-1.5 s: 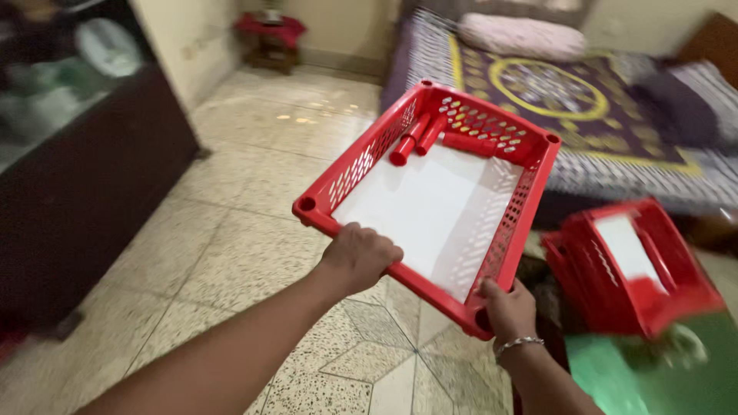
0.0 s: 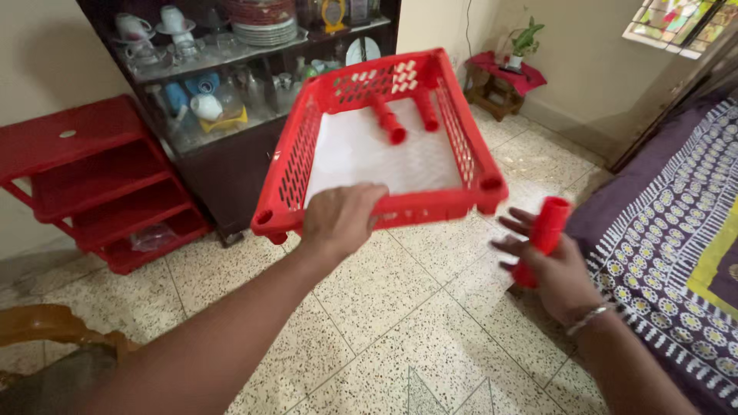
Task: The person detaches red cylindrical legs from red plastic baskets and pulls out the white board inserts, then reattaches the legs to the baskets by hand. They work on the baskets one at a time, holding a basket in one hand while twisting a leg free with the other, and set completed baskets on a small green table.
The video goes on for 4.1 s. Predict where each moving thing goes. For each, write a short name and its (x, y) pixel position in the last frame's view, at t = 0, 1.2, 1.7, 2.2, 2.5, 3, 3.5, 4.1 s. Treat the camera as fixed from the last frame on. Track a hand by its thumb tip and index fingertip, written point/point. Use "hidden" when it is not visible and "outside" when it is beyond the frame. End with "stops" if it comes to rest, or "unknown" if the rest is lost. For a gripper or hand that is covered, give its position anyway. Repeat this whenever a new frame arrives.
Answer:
red plastic basket with white insert: (378, 150) (333, 156) (329, 134) (319, 135) (321, 150) (346, 171) (414, 213) (432, 249)
red cylindrical leg: (541, 242) (459, 206) (445, 182) (447, 206) (427, 234) (453, 231) (544, 267) (566, 328)
left hand: (370, 207)/(378, 202) (312, 204)/(314, 190) (373, 217)/(376, 184) (380, 169)/(408, 104) (383, 179)/(394, 121) (417, 196)/(431, 134) (491, 231)/(497, 178) (515, 271)/(518, 226)
right hand: (513, 243)/(513, 213) (435, 182)/(438, 195) (429, 166)/(430, 172) (447, 201)/(470, 168) (424, 230)/(463, 172) (440, 238)/(475, 182) (529, 264)/(558, 226) (578, 299)/(568, 289)

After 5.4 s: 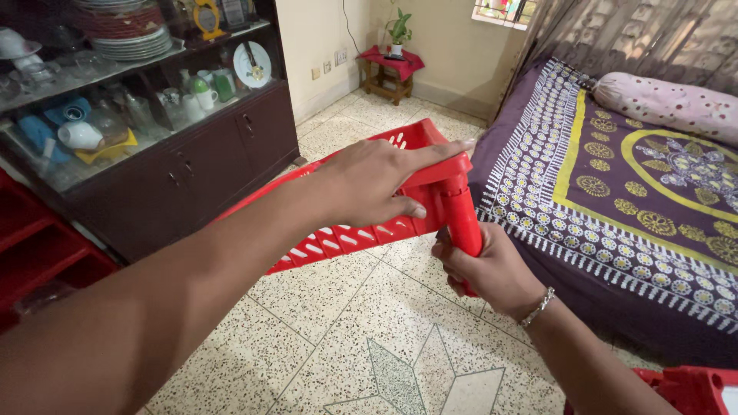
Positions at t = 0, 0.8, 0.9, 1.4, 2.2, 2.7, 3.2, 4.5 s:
red plastic basket with white insert: (352, 213) (342, 214) (342, 214) (336, 163) (263, 213) (232, 231) (229, 219) (216, 188)
red cylindrical leg: (465, 240) (465, 278) (474, 274) (446, 250) (384, 211) (360, 222) (360, 231) (350, 239)
left hand: (416, 215)/(466, 142) (415, 242)/(483, 177) (422, 241)/(489, 173) (409, 217)/(470, 156) (333, 202)/(374, 123) (304, 212)/(349, 137) (315, 215)/(351, 141) (345, 215)/(351, 157)
right hand: (433, 249)/(440, 254) (450, 296)/(457, 293) (467, 296)/(468, 292) (422, 253)/(420, 258) (373, 208)/(389, 226) (353, 221)/(359, 243) (353, 226)/(352, 239) (321, 248)/(329, 263)

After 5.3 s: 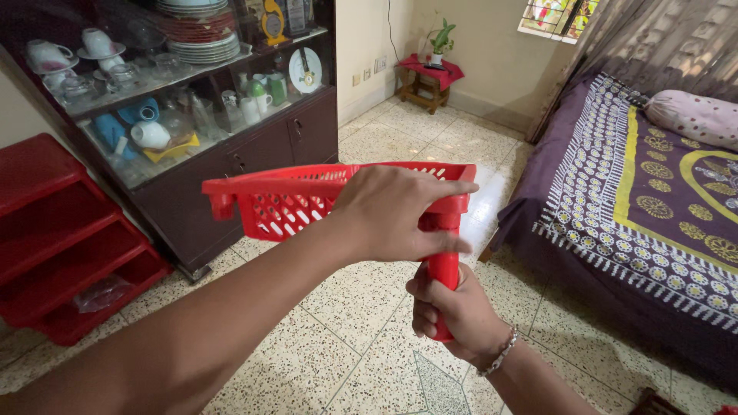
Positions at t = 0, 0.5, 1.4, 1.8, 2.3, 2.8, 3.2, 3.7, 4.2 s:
red plastic basket with white insert: (334, 204) (325, 209) (321, 195) (322, 206) (336, 208) (332, 214) (339, 220) (463, 179) (585, 173)
red cylindrical leg: (443, 279) (434, 261) (451, 222) (449, 245) (455, 269) (456, 274) (463, 268) (468, 301) (477, 307)
left hand: (466, 261)/(467, 189) (428, 258)/(454, 167) (455, 231)/(463, 135) (456, 237)/(460, 156) (471, 244)/(481, 169) (450, 223)/(477, 173) (453, 202)/(477, 163) (529, 263)/(476, 240) (513, 267)/(530, 240)
right hand: (416, 286)/(422, 288) (405, 258)/(412, 267) (424, 257)/(433, 255) (422, 276)/(437, 274) (428, 297)/(440, 290) (431, 304)/(445, 295) (441, 299)/(452, 288) (441, 315)/(448, 318) (728, 231)/(619, 209)

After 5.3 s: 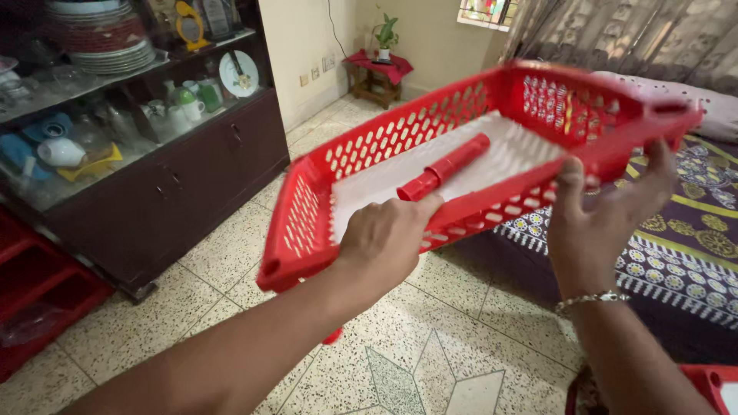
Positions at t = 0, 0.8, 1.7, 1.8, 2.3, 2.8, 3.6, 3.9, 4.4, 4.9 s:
red plastic basket with white insert: (455, 167) (375, 172) (305, 179) (294, 187) (248, 179) (243, 154) (222, 157) (256, 165) (335, 186) (359, 223)
red cylindrical leg: (332, 334) (211, 267) (109, 229) (105, 236) (60, 235) (64, 222) hidden hidden hidden (179, 379)
red cylindrical leg: (459, 157) (385, 226) (452, 129) (437, 134) (389, 133) (450, 84) (401, 170) (429, 172) (514, 179) (555, 209)
left hand: (407, 226)/(429, 207) (336, 239)/(346, 237) (261, 213)/(266, 199) (284, 236)/(289, 202) (365, 240)/(381, 196) (341, 209)/(347, 157) (334, 153)/(354, 35) (366, 160)/(388, 43) (436, 177)/(483, 61) (471, 208)/(523, 89)
right hand: (571, 170)/(666, 141) (388, 235)/(389, 223) (463, 154)/(488, 153) (444, 154)/(475, 149) (399, 151)/(432, 144) (476, 121)/(492, 114) (414, 189)/(427, 168) (431, 186)/(459, 165) (502, 183)/(533, 158) (574, 194)/(538, 203)

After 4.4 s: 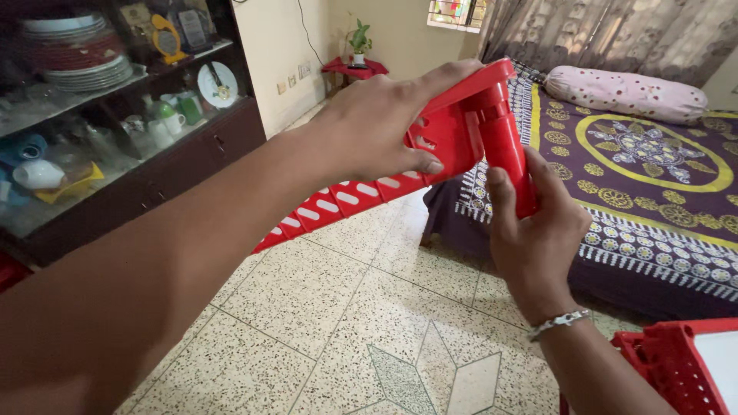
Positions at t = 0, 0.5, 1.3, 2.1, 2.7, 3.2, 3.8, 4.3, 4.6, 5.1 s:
red plastic basket with white insert: (340, 184) (366, 217) (343, 188) (338, 177) (367, 184) (406, 127) (387, 169) (390, 190) (384, 207) (366, 215)
red cylindrical leg: hidden (210, 379) (154, 242) (170, 234) (228, 232) (253, 187) (209, 208) (280, 298) (263, 346) (206, 375)
red cylindrical leg: (507, 164) (540, 189) (505, 180) (502, 195) (503, 223) (521, 179) (538, 164) (539, 166) (534, 169) (522, 180)
left hand: (434, 169)/(471, 59) (468, 195)/(507, 83) (482, 173)/(514, 86) (488, 86)/(449, 140) (471, 96)/(442, 151) (469, 20)/(442, 83) (536, 159)/(552, 74) (490, 167)/(547, 59) (493, 177)/(535, 62) (480, 189)/(532, 82)
right hand: (494, 169)/(520, 145) (558, 175)/(527, 186) (478, 206)/(491, 202) (467, 227)/(470, 231) (478, 248)/(481, 250) (500, 184)/(491, 202) (504, 167)/(549, 155) (520, 168)/(562, 154) (526, 173)/(545, 184) (526, 179)/(518, 215)

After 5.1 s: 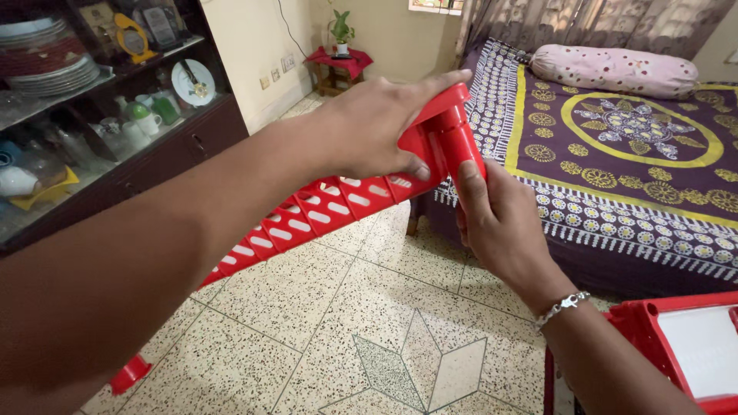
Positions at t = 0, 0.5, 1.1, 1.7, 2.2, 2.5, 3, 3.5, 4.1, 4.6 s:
red plastic basket with white insert: (306, 207) (285, 219) (289, 214) (335, 156) (363, 140) (338, 138) (263, 175) (243, 207) (235, 200) (296, 156)
red cylindrical leg: (129, 373) (84, 391) (146, 294) (200, 209) (245, 211) (208, 223) hidden hidden (66, 232) (153, 218)
red cylindrical leg: (464, 165) (448, 196) (446, 217) (449, 185) (432, 181) (422, 161) (402, 162) (393, 199) (391, 234) (401, 250)
left hand: (421, 176)/(464, 62) (400, 190)/(438, 83) (402, 207)/(452, 103) (431, 250)/(427, 59) (390, 182)/(413, 74) (364, 166)/(364, 130) (356, 180)/(336, 146) (342, 216)/(327, 185) (335, 229)/(333, 188) (351, 224)/(340, 196)
right hand: (465, 164)/(464, 201) (455, 170)/(436, 205) (467, 179)/(427, 225) (464, 155)/(431, 198) (418, 170)/(410, 196) (380, 187)/(396, 184) (386, 191)/(408, 189) (375, 219)/(389, 228) (366, 252)/(375, 254) (428, 182)/(384, 194)

